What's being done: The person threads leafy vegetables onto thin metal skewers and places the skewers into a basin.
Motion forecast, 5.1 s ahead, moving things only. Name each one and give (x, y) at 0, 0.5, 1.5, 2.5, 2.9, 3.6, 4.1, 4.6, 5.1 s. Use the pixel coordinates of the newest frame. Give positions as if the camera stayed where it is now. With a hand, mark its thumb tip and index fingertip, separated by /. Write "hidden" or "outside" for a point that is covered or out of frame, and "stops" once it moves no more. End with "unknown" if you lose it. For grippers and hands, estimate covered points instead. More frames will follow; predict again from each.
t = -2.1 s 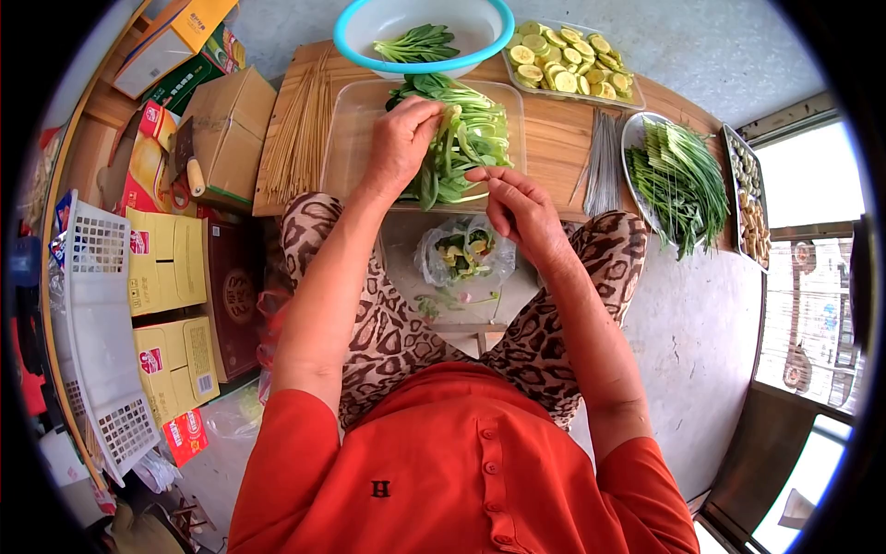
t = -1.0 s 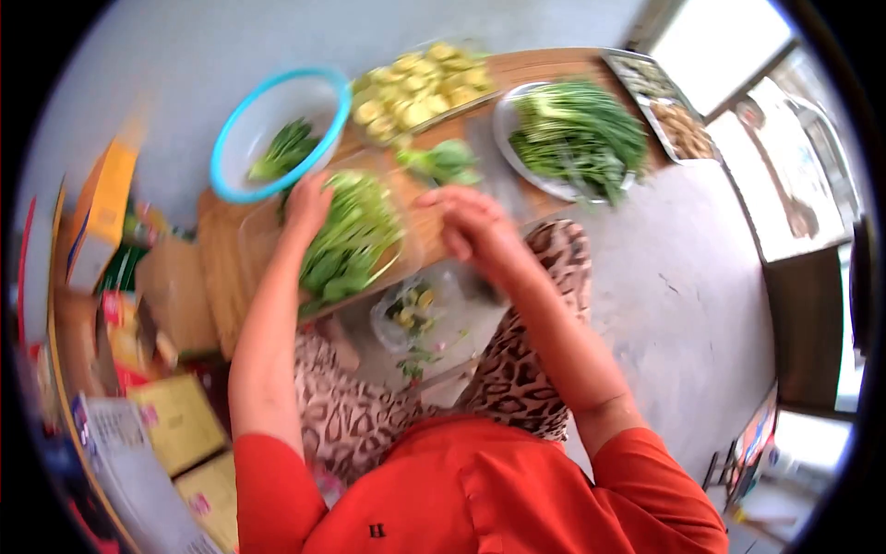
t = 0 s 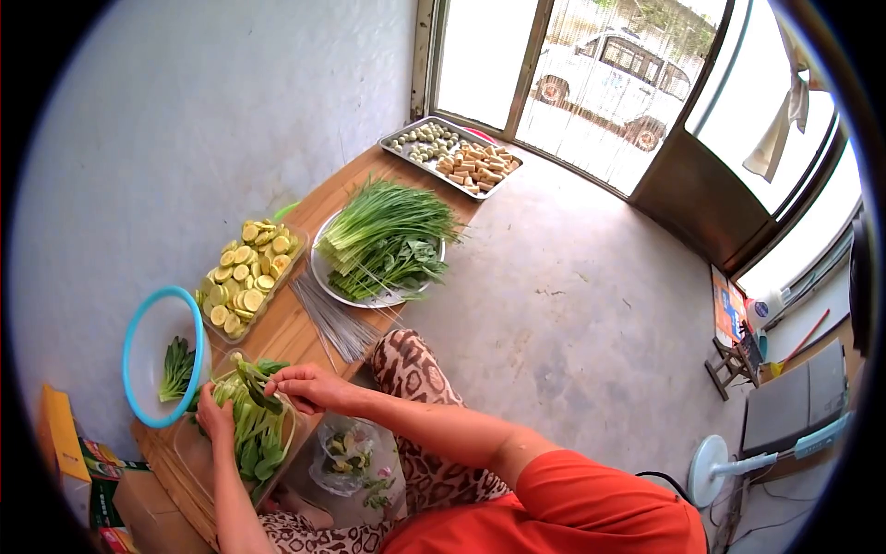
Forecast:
metal skewer with leafy greens: (257, 382) (249, 400) (240, 412) (228, 444) (228, 445) (230, 415) (227, 447) stops
small bunch of bok choy leaves: hidden (202, 411) (168, 443) (211, 442) (209, 443) (201, 442) (212, 443) stops
left hand: (226, 405)/(210, 386) (211, 418)/(201, 413) (142, 418)/(145, 418) (194, 428)/(191, 426) (194, 429)/(192, 428) (180, 437)/(179, 428) (194, 429)/(196, 417) stops
right hand: (280, 385)/(270, 394) (276, 399)/(266, 406) (268, 409)/(259, 418) (254, 448)/(250, 457) (253, 447)/(250, 456) (256, 416)/(247, 422) (256, 444)/(251, 453) stops

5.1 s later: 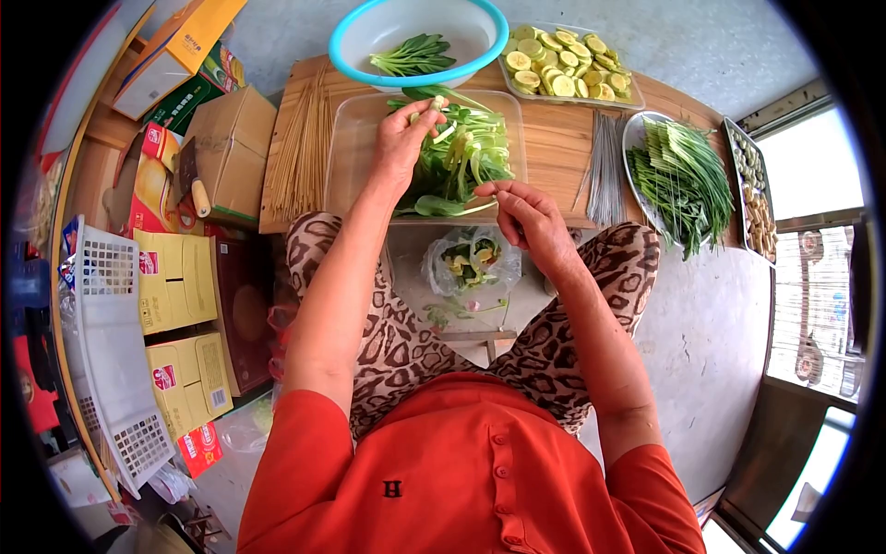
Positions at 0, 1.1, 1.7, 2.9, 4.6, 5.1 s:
small bunch of bok choy leaves: (432, 138) (432, 146) (434, 153) (421, 154) stops
left hand: (439, 111)/(445, 102) (442, 116)/(452, 110) (449, 127)/(461, 123) (425, 115)/(435, 109) (432, 117)/(430, 117) (431, 117)/(428, 117)

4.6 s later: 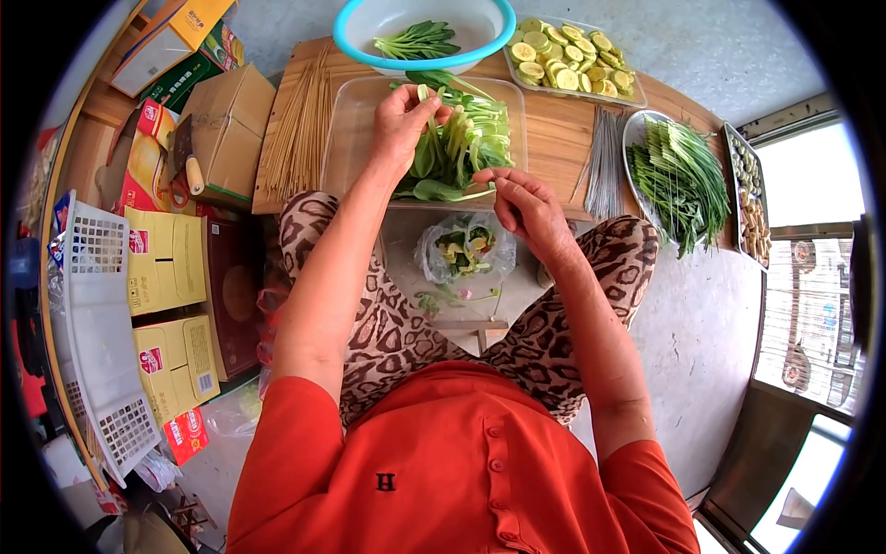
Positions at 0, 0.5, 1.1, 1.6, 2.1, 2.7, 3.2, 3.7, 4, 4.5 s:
metal skewer with leafy greens: hidden (457, 146) (458, 146) (481, 139) (479, 140) (462, 147) (459, 147) (458, 147) (466, 143) (451, 147)
left hand: (438, 99)/(435, 98) (436, 99)/(433, 98) (439, 99)/(437, 100) (432, 95)/(437, 88) (423, 91)/(418, 89) (430, 99)/(427, 93) (433, 99)/(430, 95) (437, 100)/(435, 96) (450, 108)/(449, 103) (428, 102)/(420, 95)

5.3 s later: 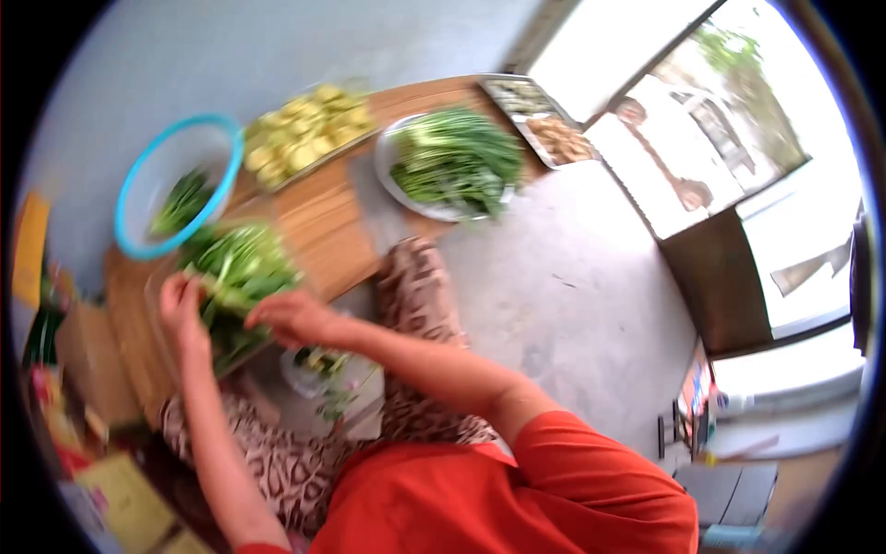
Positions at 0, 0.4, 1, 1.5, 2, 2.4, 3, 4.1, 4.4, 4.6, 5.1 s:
metal skewer with leafy greens: (233, 299) (229, 311) (230, 302) (227, 306) (221, 339) (211, 364) (219, 335) (229, 329) (230, 332) (232, 334) (248, 286)
small bunch of bok choy leaves: (210, 305) (201, 322) (207, 315) hidden hidden hidden hidden hidden hidden hidden hidden
left hand: (186, 290)/(179, 285) (184, 291)/(180, 290) (193, 290)/(192, 285) (188, 291)/(201, 280) (178, 304)/(196, 291) (168, 325)/(185, 304) (185, 295)/(199, 287) (226, 314)/(234, 300) (228, 318)/(235, 301) (236, 329)/(241, 314) (157, 295)/(163, 284)
right hand: (255, 325)/(246, 336) (259, 326)/(249, 339) (262, 322)/(251, 333) (266, 316)/(255, 332) (257, 329)/(245, 347) (251, 351)/(242, 369) (251, 314)/(246, 332) (258, 312)/(254, 330) (261, 315)/(256, 332) (261, 318)/(258, 335) (287, 268)/(275, 284)

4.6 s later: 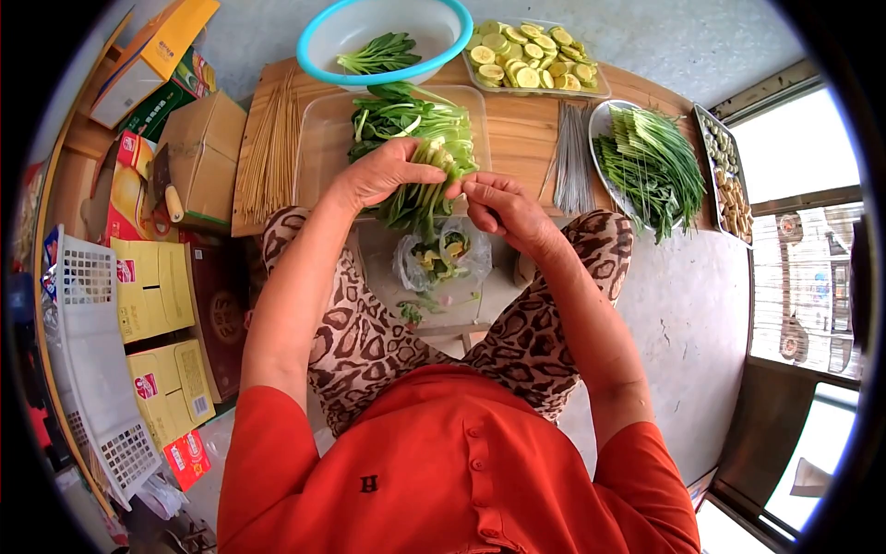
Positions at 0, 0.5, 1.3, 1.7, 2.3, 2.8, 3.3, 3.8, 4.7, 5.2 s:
metal skewer with leafy greens: (429, 180) (478, 149) (554, 130) (549, 130) (559, 133) (569, 140) (553, 146) (502, 141) (449, 159) (447, 160)
small bunch of bok choy leaves: hidden hidden hidden (404, 103) (392, 109) (420, 144) (414, 135) (388, 152) (390, 141) (388, 143)
left hand: (444, 177)/(453, 168) (356, 102)/(365, 97) (343, 117)/(346, 109) (398, 108)/(397, 106) (388, 108)/(378, 98) (423, 145)/(433, 135) (413, 128)/(419, 123) (373, 89)/(383, 82) (391, 103)/(403, 103) (391, 105)/(401, 103)
right hand: (470, 185)/(453, 197) (529, 158)/(509, 164) (590, 150)/(570, 147) (586, 149)/(566, 148) (589, 154)/(569, 154) (577, 156)/(561, 157) (559, 158)/(546, 162) (528, 163)/(510, 165) (476, 179)/(458, 190) (474, 180)/(456, 191)

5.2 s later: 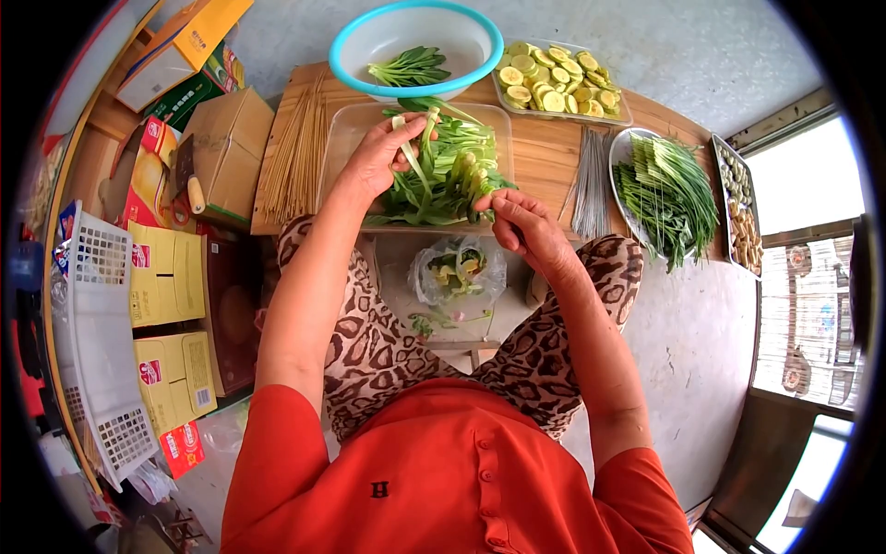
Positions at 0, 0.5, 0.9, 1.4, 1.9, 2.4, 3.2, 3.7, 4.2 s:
left hand: (422, 119)/(432, 118) (422, 121)/(430, 116) (421, 125)/(427, 120) (426, 128)/(428, 120) (429, 133)/(431, 129) (432, 137)/(433, 132) (427, 129)/(422, 126) (433, 132)/(426, 129) (441, 133)/(441, 130)

